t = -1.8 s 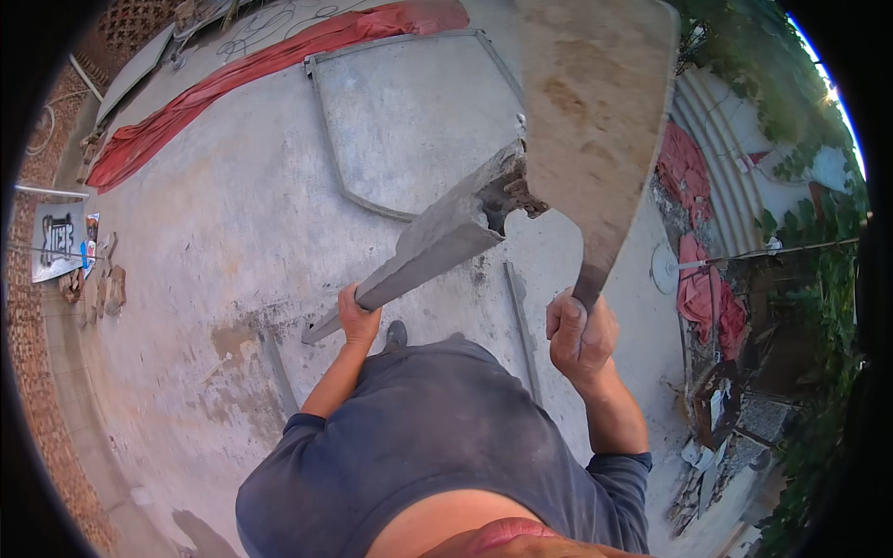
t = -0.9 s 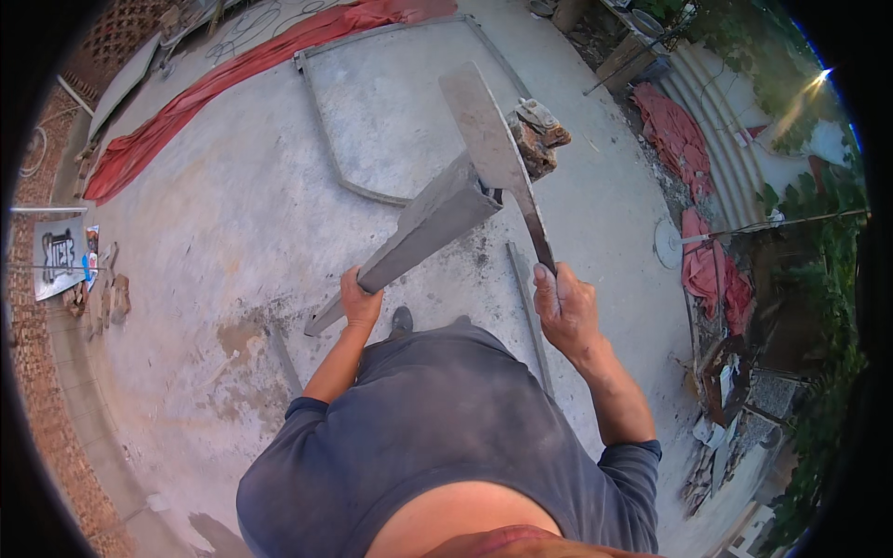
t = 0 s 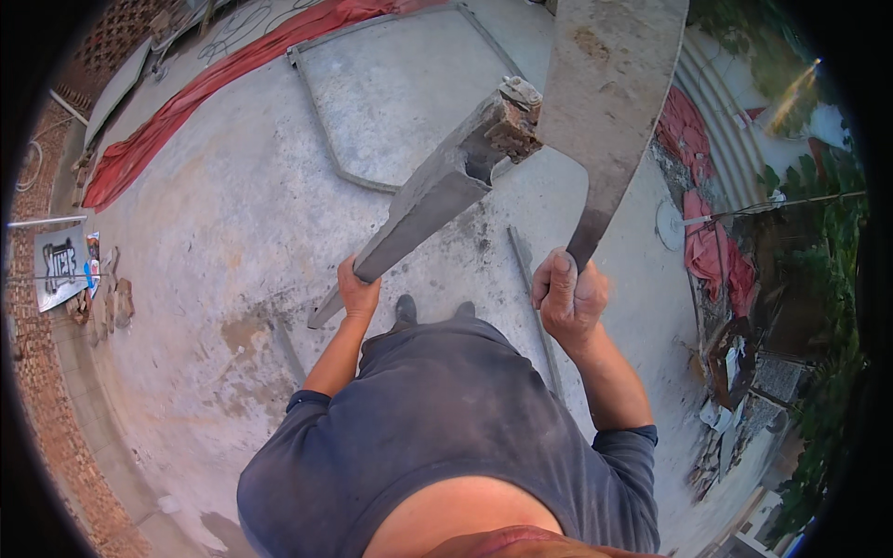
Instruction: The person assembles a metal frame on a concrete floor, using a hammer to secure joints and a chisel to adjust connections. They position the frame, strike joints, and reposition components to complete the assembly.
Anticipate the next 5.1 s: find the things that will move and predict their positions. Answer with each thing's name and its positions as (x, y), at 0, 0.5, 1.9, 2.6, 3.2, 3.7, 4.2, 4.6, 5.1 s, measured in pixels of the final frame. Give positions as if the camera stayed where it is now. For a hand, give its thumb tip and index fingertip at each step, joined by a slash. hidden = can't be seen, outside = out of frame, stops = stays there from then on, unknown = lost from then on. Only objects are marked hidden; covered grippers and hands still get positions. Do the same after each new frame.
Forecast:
long gray metal tube: (413, 227) (401, 231) (318, 189) (332, 218) (333, 257) (470, 272) (523, 229) (549, 220) (536, 213)
cleaver-shaped brick trowel: (611, 139) (489, 155) (553, 239) (466, 314) (494, 235) (692, 279) (789, 248) (652, 260) (603, 242)
left hand: (375, 273)/(356, 256) (371, 274)/(352, 256) (338, 251)/(315, 235) (179, 191)/(172, 166) (157, 264)/(161, 262) (355, 269)/(362, 270) (423, 239)/(437, 244) (417, 240)/(432, 243) (409, 234)/(426, 238)
right hand: (545, 255)/(543, 273) (506, 255)/(512, 266) (519, 286)/(515, 304) (463, 301)/(454, 304) (505, 241)/(494, 229) (706, 263)/(702, 243) (796, 206)/(787, 171) (659, 267)/(654, 266) (613, 273)/(593, 291)

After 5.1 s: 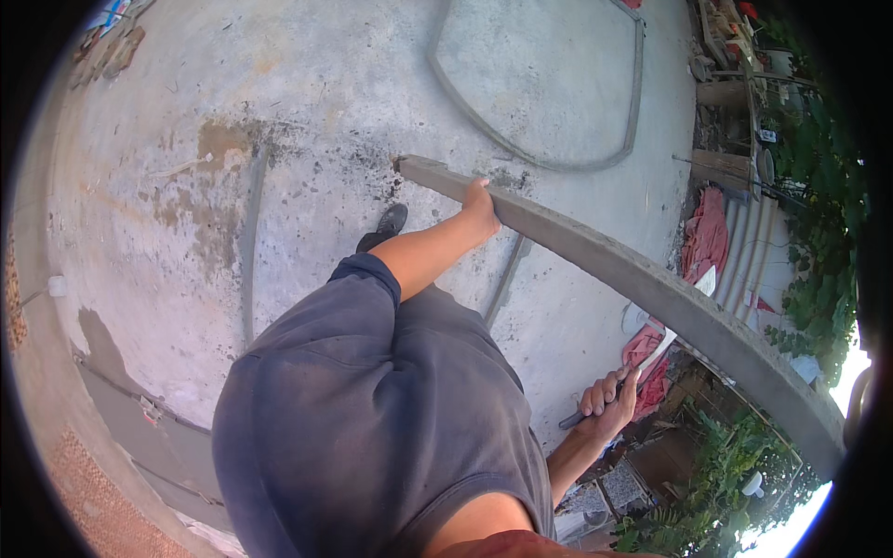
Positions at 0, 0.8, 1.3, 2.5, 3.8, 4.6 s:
long gray metal tube: (600, 258) (606, 282) (604, 258) (551, 210) (607, 285) (562, 302)
cleaver-shaped brick trowel: (656, 352) (650, 371) (732, 352) (656, 369) (711, 350) (592, 302)
left hand: (484, 179)/(493, 193) (481, 172)/(499, 178) (478, 134)/(504, 141) (472, 83)/(506, 108) (468, 167)/(469, 171) (487, 168)/(484, 173)
right hand: (643, 375)/(623, 377) (642, 381)/(635, 371) (707, 412)/(682, 366) (639, 405)/(623, 378) (668, 382)/(658, 382) (576, 363)/(563, 378)

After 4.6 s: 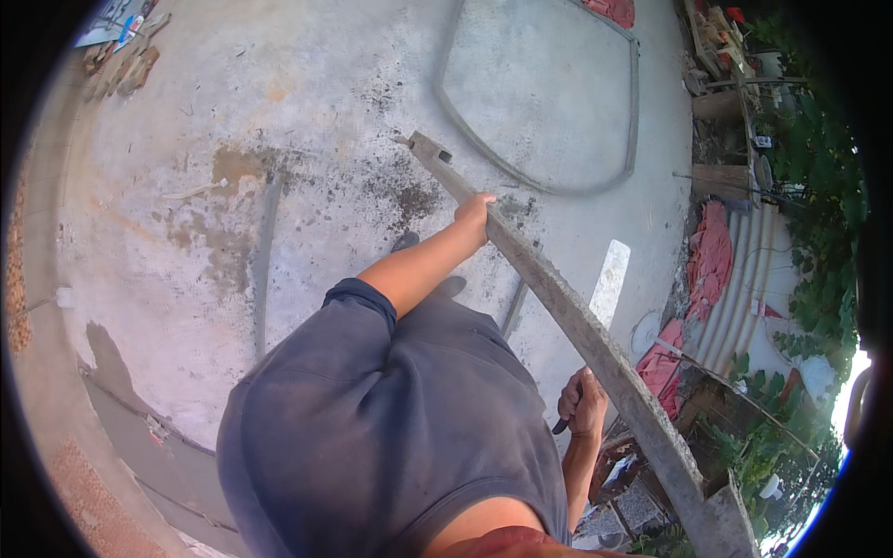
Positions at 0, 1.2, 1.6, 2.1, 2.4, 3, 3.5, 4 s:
long gray metal tube: (572, 314) (521, 236) (510, 196) (551, 210) (533, 232) (466, 242) (427, 196) (422, 157)
cleaver-shaped brick trowel: (600, 310) (676, 364) (687, 348) (720, 366) (674, 348) (594, 352) (535, 343) (550, 312)
left hand: (492, 189)/(489, 194) (432, 140)/(455, 133) (391, 88)/(428, 60) (441, 90)/(477, 88) (472, 135)/(484, 144) (455, 202)/(442, 203) (458, 201)/(447, 200) (455, 170)/(441, 169)
right hand: (590, 370)/(577, 387) (651, 415)/(634, 378) (635, 429)/(626, 381) (671, 422)/(666, 378) (657, 407)/(626, 389) (593, 369)/(572, 371) (558, 363)/(534, 368) (557, 336)/(531, 345)

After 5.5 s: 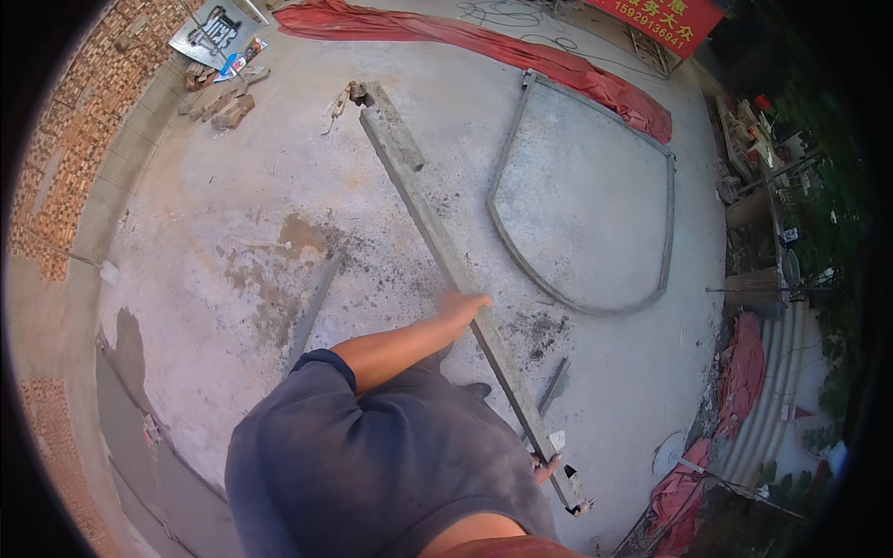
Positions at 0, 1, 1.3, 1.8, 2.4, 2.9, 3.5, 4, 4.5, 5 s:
long gray metal tube: (467, 293) (464, 383) (485, 377) (475, 375) (461, 359) (487, 383) (460, 384) (427, 362) (434, 360) (455, 357)
cleaver-shaped brick trowel: (555, 442) (541, 461) (556, 441) (544, 450) (479, 415) (551, 417) (546, 431) (515, 416) (519, 462) (512, 481)
left hand: (486, 299)/(476, 300) (422, 303)/(417, 308) (431, 283)/(426, 287) (430, 276)/(422, 281) (396, 244)/(393, 250) (371, 266)/(370, 271) (370, 287)/(371, 292) (369, 295)/(367, 300) (414, 322)/(409, 324) (446, 313)/(438, 315)
right hand: (566, 456)/(546, 450) (541, 464)/(527, 470) (552, 444)/(540, 450) (543, 445)/(529, 451) (517, 401)/(503, 409) (528, 407)/(512, 412) (523, 420)/(514, 431) (513, 415)/(504, 429) (541, 432)/(532, 439) (540, 455)/(529, 463)

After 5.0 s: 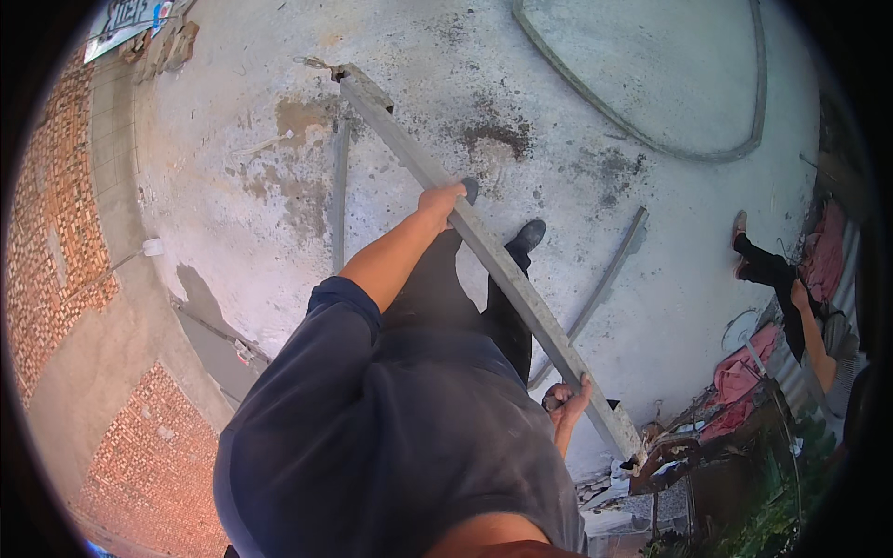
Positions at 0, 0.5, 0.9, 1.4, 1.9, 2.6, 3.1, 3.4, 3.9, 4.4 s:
long gray metal tube: (486, 248) (538, 282) (667, 232) outside (364, 136) (502, 252) (474, 198) (463, 180) (483, 181) (517, 164)
cleaver-shaped brick trowel: (555, 400) (648, 411) (764, 433) (767, 390) (620, 230) (590, 272) (580, 215) (550, 191) (559, 175) (566, 145)
left hand: (467, 187)/(459, 189) (491, 203)/(489, 208) (502, 146)/(515, 155) (530, 174)/(546, 193) (552, 255)/(564, 277) (497, 246)/(509, 248) (481, 203)/(493, 205) (463, 172)/(476, 172) (476, 163)/(489, 164) (498, 137)/(496, 142)
right hand: (590, 371)/(577, 379) (631, 414)/(619, 420) (697, 437)/(701, 416) (619, 472)/(648, 438) (602, 270)/(604, 269) (563, 322)/(577, 335) (562, 266)/(573, 276) (551, 218)/(560, 231) (555, 199)/(564, 208) (560, 160)/(570, 166)

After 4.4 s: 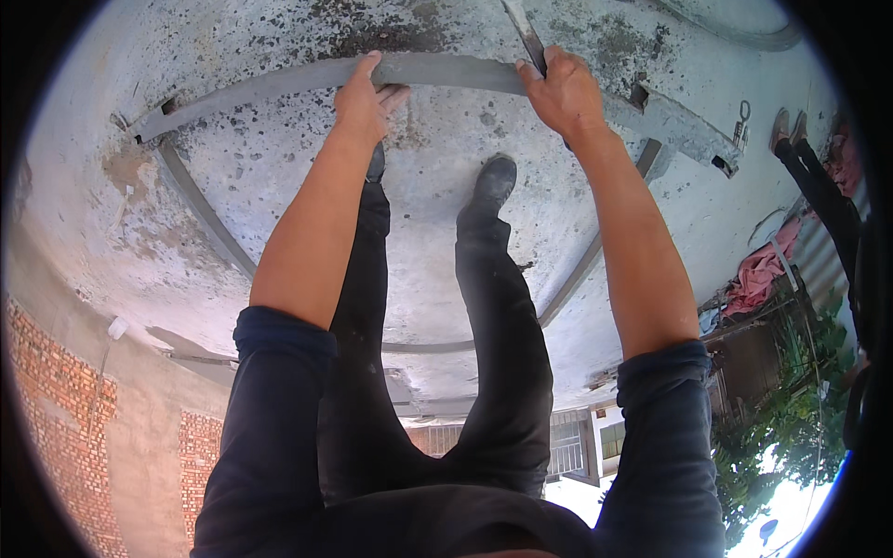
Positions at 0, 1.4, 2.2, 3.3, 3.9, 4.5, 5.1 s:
long gray metal tube: (440, 70) (437, 10) stops
cleaver-shaped brick trowel: (527, 33) (529, 313) (646, 222) (630, 182) (608, 135) (700, 118) (635, 65)
left hand: (377, 57)/(380, 61) (483, 382)/(478, 358) (643, 239)/(638, 229) (667, 168)/(678, 157) (644, 199)/(640, 187) (690, 262)/(700, 255) (705, 294)/(728, 292)
right hand: (522, 68)/(545, 73) (497, 359)/(492, 363) (635, 253)/(630, 251) (644, 156)/(633, 153) (632, 157)/(615, 161) (679, 184)/(666, 180) (629, 106)/(623, 114)

